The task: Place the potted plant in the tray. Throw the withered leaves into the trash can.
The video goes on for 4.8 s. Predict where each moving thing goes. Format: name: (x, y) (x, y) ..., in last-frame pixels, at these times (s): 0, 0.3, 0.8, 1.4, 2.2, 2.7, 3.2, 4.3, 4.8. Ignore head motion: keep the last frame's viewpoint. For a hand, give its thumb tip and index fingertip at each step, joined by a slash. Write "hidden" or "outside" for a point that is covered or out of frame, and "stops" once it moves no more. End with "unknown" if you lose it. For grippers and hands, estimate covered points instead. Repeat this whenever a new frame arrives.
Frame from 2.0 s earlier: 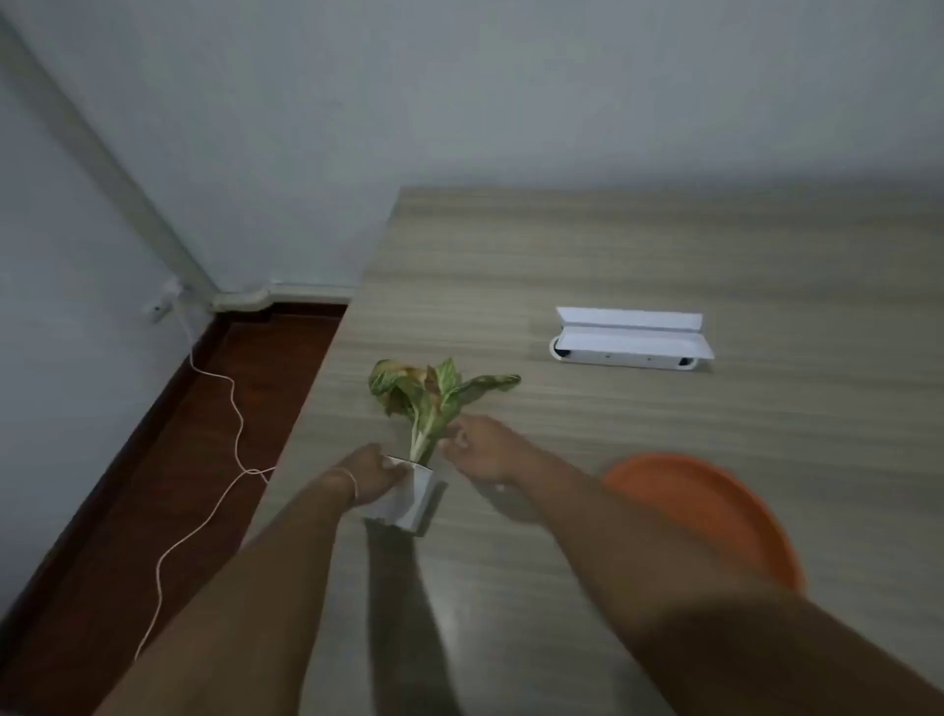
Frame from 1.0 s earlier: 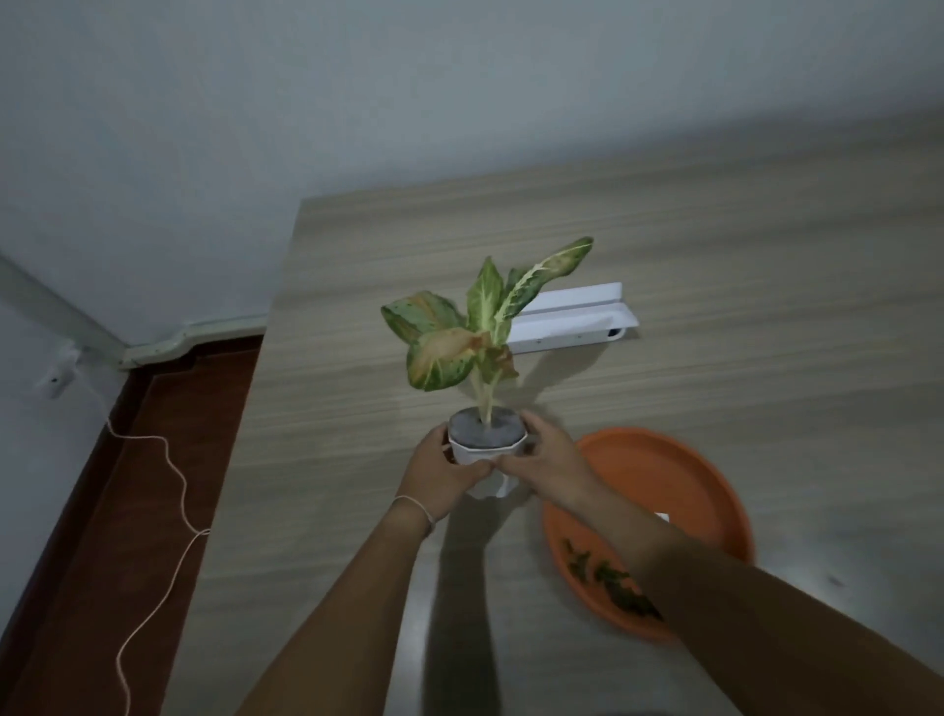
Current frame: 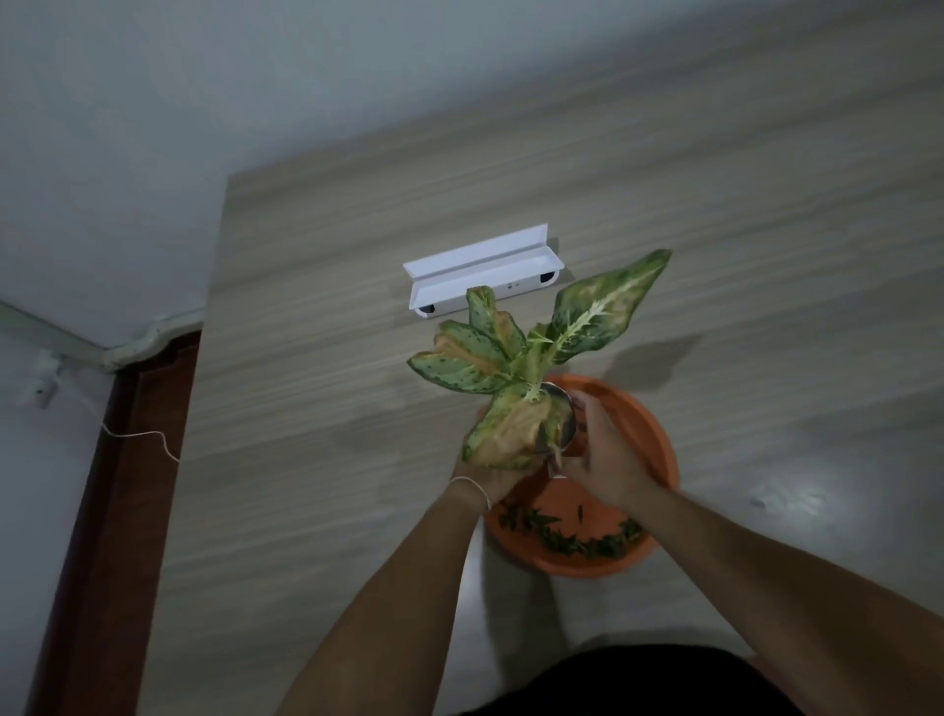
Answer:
bunch of withered leaf scraps: (516, 518) (516, 518) (536, 521) (531, 524) (518, 492) (461, 553) outside outside hidden
left hand: (544, 474)/(521, 441) (536, 495)/(520, 471) (530, 523)/(528, 506) (520, 491)/(523, 485) (501, 500)/(505, 501) (435, 573)/(437, 564) outside outside outside
right hand: (546, 457)/(562, 394) (543, 473)/(566, 407) (537, 531)/(534, 507) (533, 519)/(534, 517) (549, 498)/(559, 507) (490, 542)/(491, 570) outside outside (300, 702)/(342, 713)

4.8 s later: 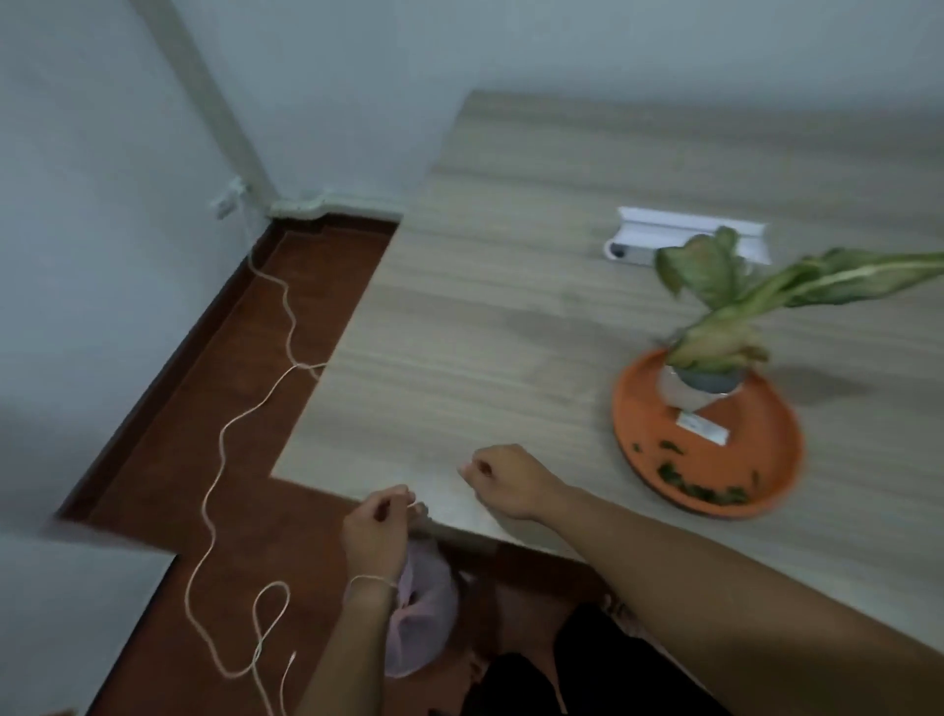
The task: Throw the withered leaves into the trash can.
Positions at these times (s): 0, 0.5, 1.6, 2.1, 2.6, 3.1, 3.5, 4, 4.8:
bunch of withered leaf scraps: (673, 477) (673, 477) (682, 469) (692, 441) (654, 426) (425, 493) (327, 581) (335, 639) hidden
left hand: (407, 496)/(418, 500) (690, 443)/(689, 446) (688, 461)/(683, 464) (678, 446)/(678, 438) (642, 442)/(637, 431) (411, 526)/(404, 514) (325, 615)/(322, 599) (300, 623)/(301, 616) (556, 448)/(552, 436)
right hand: (461, 464)/(484, 491) (739, 423)/(744, 461) (698, 473)/(692, 476) (717, 446)/(709, 447) (687, 435)/(683, 440) (467, 488)/(462, 491) (349, 572)/(341, 581) (348, 577)/(344, 559) (653, 444)/(656, 449)

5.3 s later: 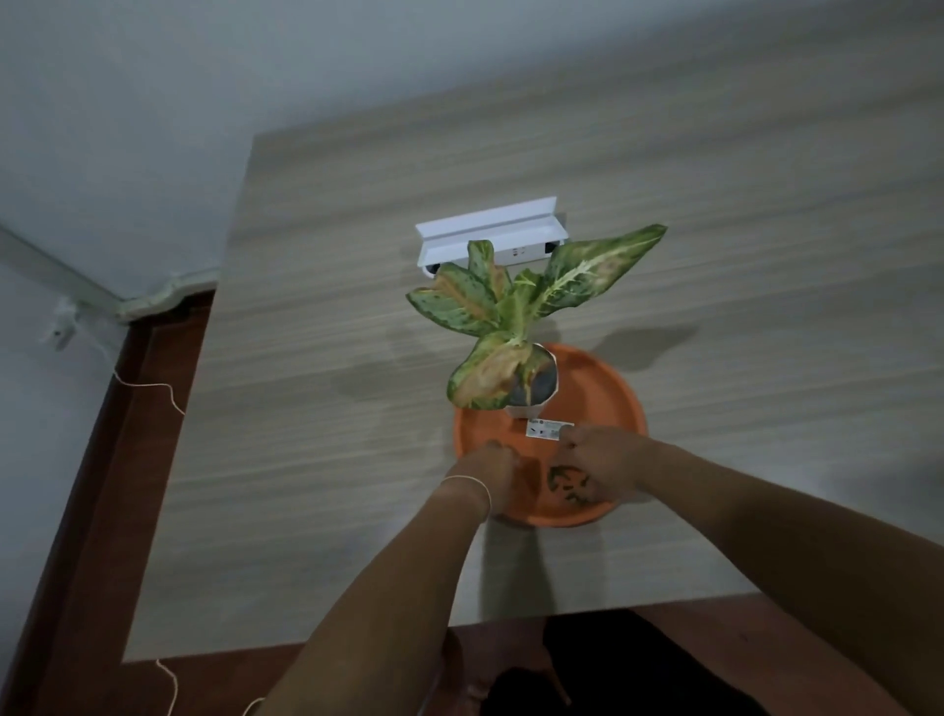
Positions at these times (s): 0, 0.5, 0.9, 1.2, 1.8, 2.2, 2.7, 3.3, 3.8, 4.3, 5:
bunch of withered leaf scraps: (558, 480) (564, 480) (564, 483) (562, 483) (508, 470) (352, 576) outside outside outside hidden hidden
left hand: (530, 484)/(525, 469) (569, 488)/(566, 472) (567, 473)/(562, 465) (567, 484)/(563, 478) (500, 471)/(505, 468) (340, 589)/(340, 586) outside outside outside (318, 596)/(319, 600) (571, 501)/(571, 484)
right hand: (585, 492)/(555, 458) (574, 489)/(570, 475) (567, 491)/(571, 480) (568, 482)/(572, 479) (569, 444)/(575, 449) (433, 533)/(435, 541) outside outside outside (380, 561)/(380, 549) (590, 495)/(601, 477)

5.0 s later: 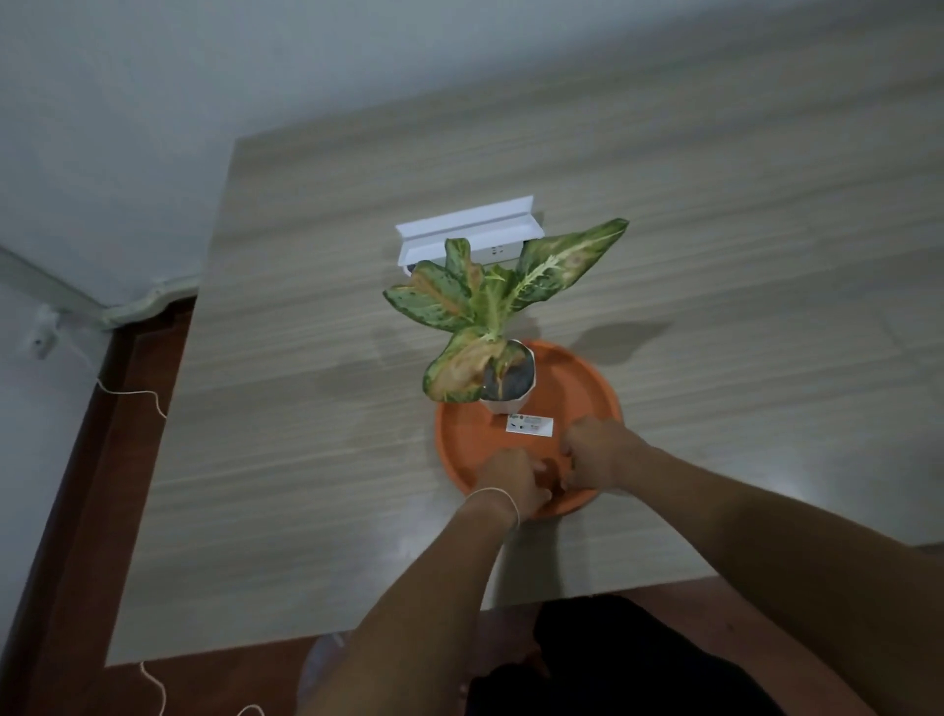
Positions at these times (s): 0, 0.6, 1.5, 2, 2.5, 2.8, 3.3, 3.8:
bunch of withered leaf scraps: (559, 475) (554, 475) (548, 479) (514, 452) (410, 500) (301, 582) outside outside
left hand: (547, 491)/(548, 475) (557, 476)/(551, 473) (547, 478)/(543, 474) (502, 464)/(508, 468) (390, 521)/(393, 524) (277, 619)/(280, 625) outside outside
right hand: (566, 484)/(577, 467) (562, 473)/(560, 467) (555, 481)/(561, 482) (531, 450)/(538, 456) (440, 497)/(436, 496) (332, 564)/(322, 570) outside outside

